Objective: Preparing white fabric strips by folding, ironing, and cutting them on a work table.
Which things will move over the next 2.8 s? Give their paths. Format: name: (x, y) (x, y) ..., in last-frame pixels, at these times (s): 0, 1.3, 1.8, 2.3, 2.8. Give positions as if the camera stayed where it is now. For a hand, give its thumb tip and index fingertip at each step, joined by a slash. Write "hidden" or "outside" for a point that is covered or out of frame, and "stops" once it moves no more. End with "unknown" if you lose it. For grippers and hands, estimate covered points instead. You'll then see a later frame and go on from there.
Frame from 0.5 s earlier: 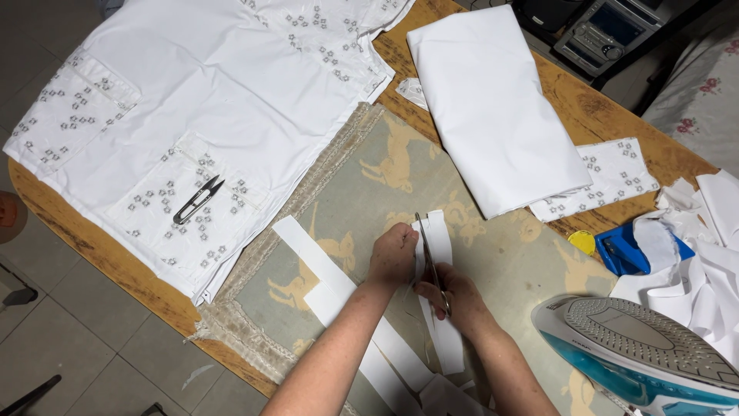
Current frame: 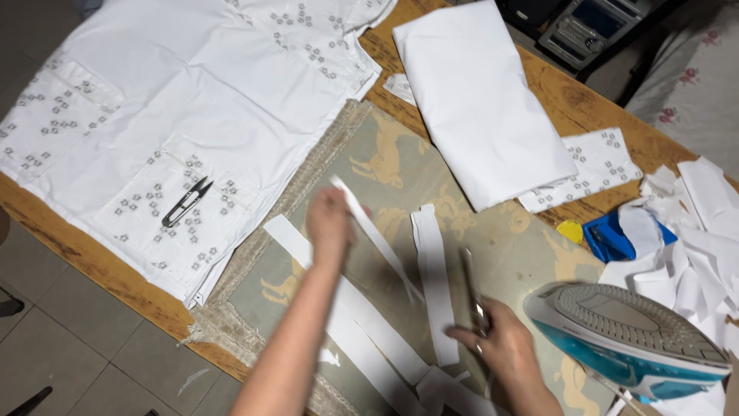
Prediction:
large metal scissors: (476, 306) (549, 400) stops
wide white fabric strip: (434, 283) (427, 298) (420, 302) (430, 313) (426, 298)
thin white fabric offcut: (376, 238) (330, 184) stops
left hand: (338, 187)/(344, 200) (370, 249)/(367, 244) (408, 323)/(409, 329) (382, 282)/(373, 282) (371, 259)/(363, 257)
right hand: (449, 332)/(480, 302) (480, 352)/(487, 338) (432, 360)/(469, 318) (475, 368)/(477, 355) (477, 337)/(487, 340)

